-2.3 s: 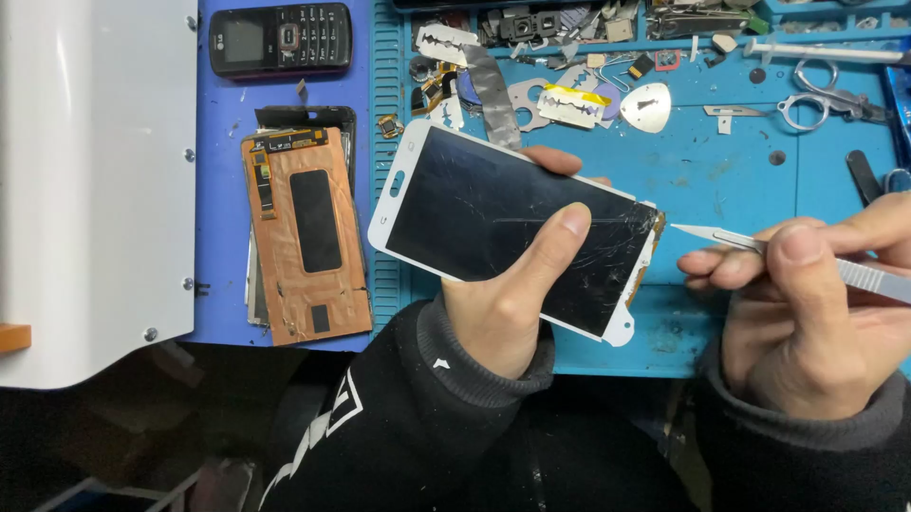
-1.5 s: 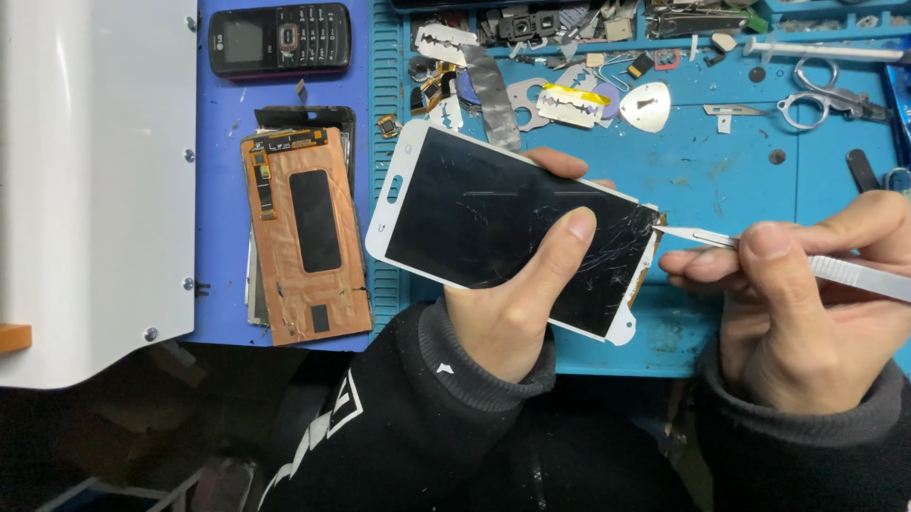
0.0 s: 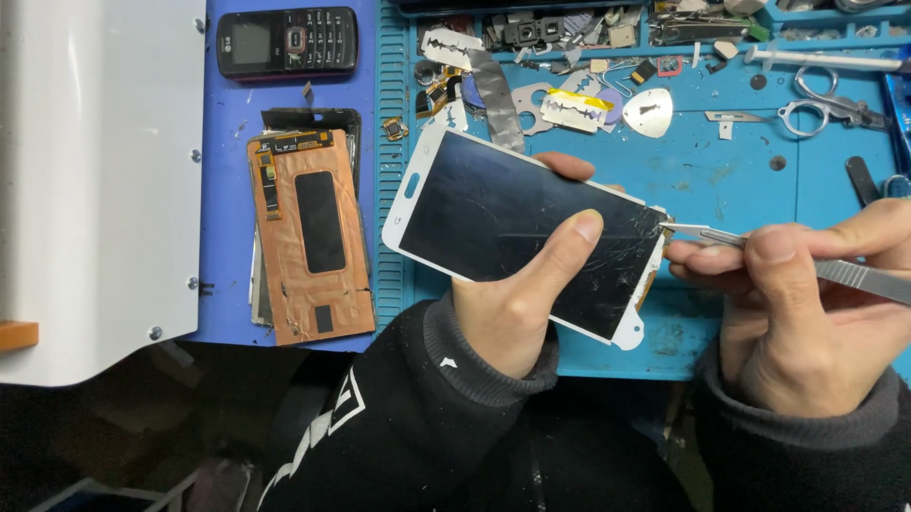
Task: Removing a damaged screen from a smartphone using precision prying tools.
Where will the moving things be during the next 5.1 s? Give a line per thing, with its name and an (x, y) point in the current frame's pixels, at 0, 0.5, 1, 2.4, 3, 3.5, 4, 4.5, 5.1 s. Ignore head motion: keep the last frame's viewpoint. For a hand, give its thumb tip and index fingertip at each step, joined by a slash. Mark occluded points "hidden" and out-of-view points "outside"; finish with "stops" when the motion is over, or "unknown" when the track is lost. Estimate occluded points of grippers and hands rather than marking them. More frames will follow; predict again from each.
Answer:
metal scalpel: (809, 265) (809, 266) (808, 265) (730, 372) (753, 370) stops
right hand: (775, 229)/(828, 231) (786, 231)/(822, 234) (784, 228)/(824, 229) (703, 293)/(645, 300) (698, 316)/(726, 305) (721, 297)/(650, 285) (688, 301)/(718, 295) (678, 299)/(744, 291) (678, 286)/(663, 270)

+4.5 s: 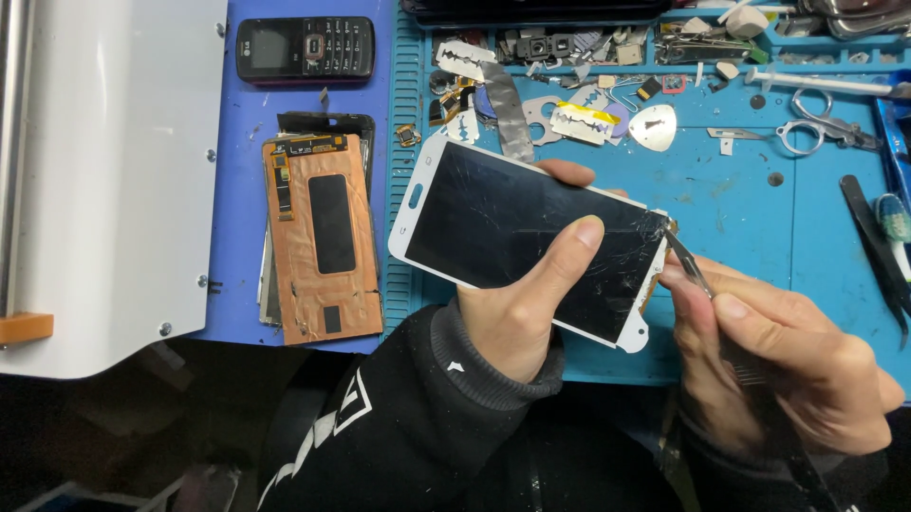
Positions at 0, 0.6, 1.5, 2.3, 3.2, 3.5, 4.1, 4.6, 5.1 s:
metal scalpel: (749, 371) (745, 372) (811, 335) (776, 356) (713, 370) (725, 363) (701, 378) (689, 367) (681, 362)
left hand: (595, 236)/(587, 182) (589, 232)/(586, 184) (589, 232)/(580, 183) (589, 229)/(580, 178) (578, 225)/(569, 177) (582, 230)/(572, 182) (589, 237)/(570, 187) (577, 237)/(560, 185) (578, 237)/(564, 187)
right hand: (679, 306)/(742, 297) (676, 295)/(662, 279) (759, 269)/(803, 270) (695, 287)/(714, 287) (671, 331)/(695, 288) (706, 357)/(700, 299) (690, 355)/(671, 316) (669, 343)/(661, 303) (668, 343)/(650, 306)

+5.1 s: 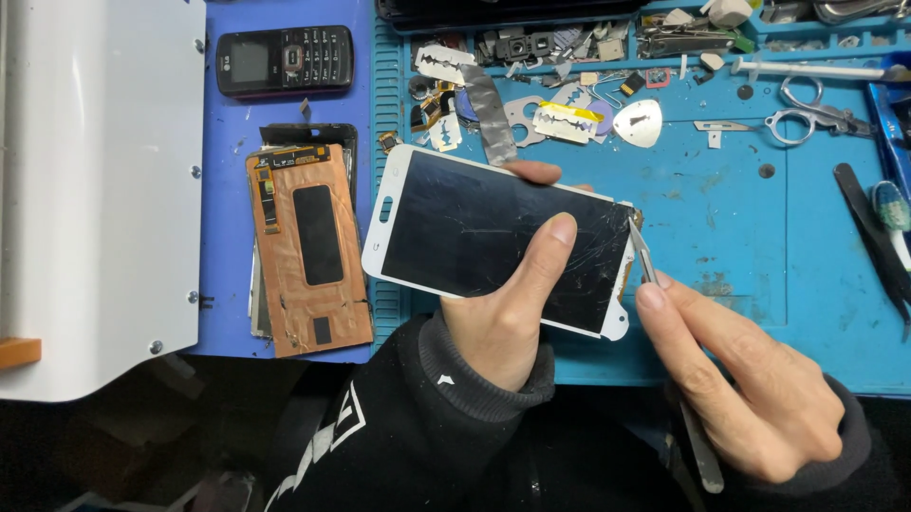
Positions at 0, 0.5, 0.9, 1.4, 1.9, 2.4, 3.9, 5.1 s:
cracked white smartphone screen: (500, 245) (500, 245) (501, 244) (501, 246) (512, 244) (528, 236) stops
metal scalpel: (675, 356) (680, 358) (676, 354) (678, 353) (819, 328) (818, 219) (798, 222) (798, 225)
left hand: (565, 233)/(549, 183) (568, 232)/(548, 183) (569, 231)/(557, 183) (571, 233)/(554, 183) (579, 236)/(573, 186) (592, 230)/(582, 175) (600, 236)/(590, 179) (600, 235)/(590, 177)
right hand: (662, 337)/(642, 300) (668, 337)/(649, 300) (657, 331)/(647, 293) (678, 328)/(649, 292) (788, 304)/(802, 270) (833, 206)/(844, 183) (797, 204)/(812, 186) (804, 205)/(812, 186)

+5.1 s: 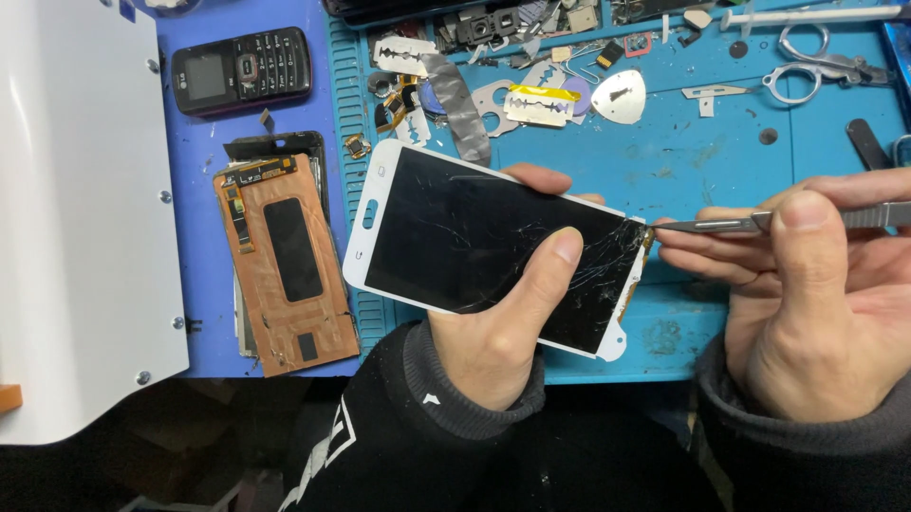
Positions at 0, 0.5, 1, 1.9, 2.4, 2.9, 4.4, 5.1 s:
right hand: (811, 198)/(821, 173) (797, 199)/(819, 180) (831, 200)/(820, 187) (815, 200)/(811, 182) (808, 197)/(811, 179) (810, 197)/(816, 177) (798, 194)/(813, 176) (804, 191)/(809, 176)

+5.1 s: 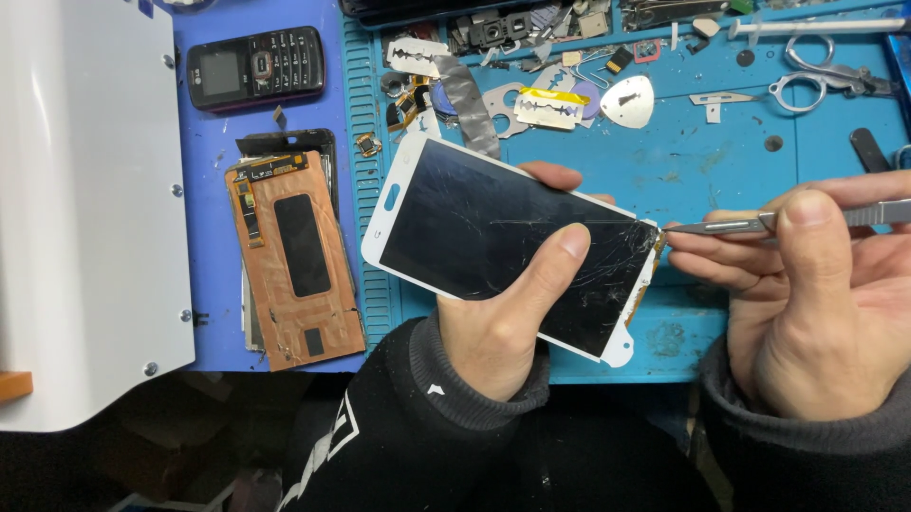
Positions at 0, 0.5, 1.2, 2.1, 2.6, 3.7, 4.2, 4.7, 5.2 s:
right hand: (814, 198)/(818, 183) (813, 201)/(814, 188) (814, 204)/(814, 186) (816, 205)/(811, 189) (814, 204)/(814, 182) (793, 198)/(828, 176) (814, 204)/(802, 194) (812, 202)/(818, 183) (810, 196)/(814, 181)

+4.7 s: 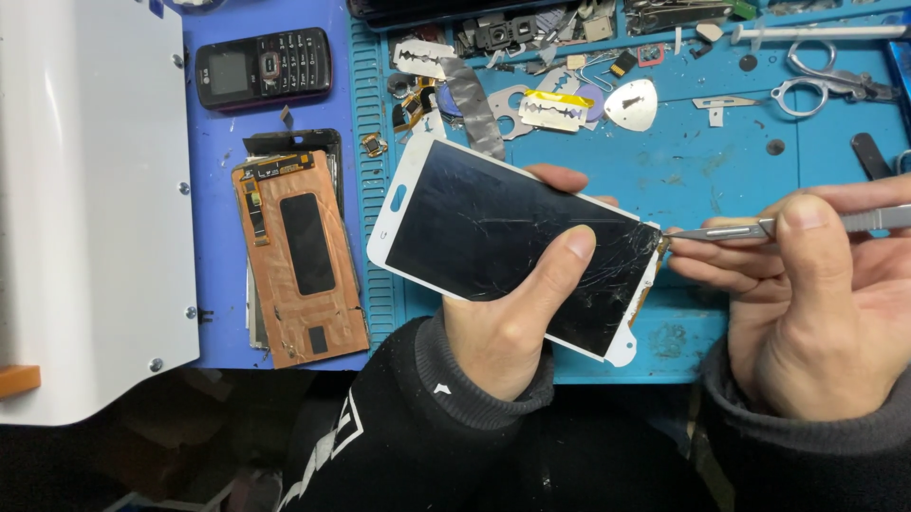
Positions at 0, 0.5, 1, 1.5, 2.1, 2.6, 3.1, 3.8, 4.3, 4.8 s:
right hand: (815, 206)/(820, 187) (812, 199)/(817, 185) (812, 202)/(784, 208) (814, 199)/(816, 190) (813, 205)/(776, 213) (813, 201)/(817, 187) (808, 205)/(779, 204) (807, 200)/(811, 187) (803, 206)/(778, 208) (805, 206)/(803, 194)

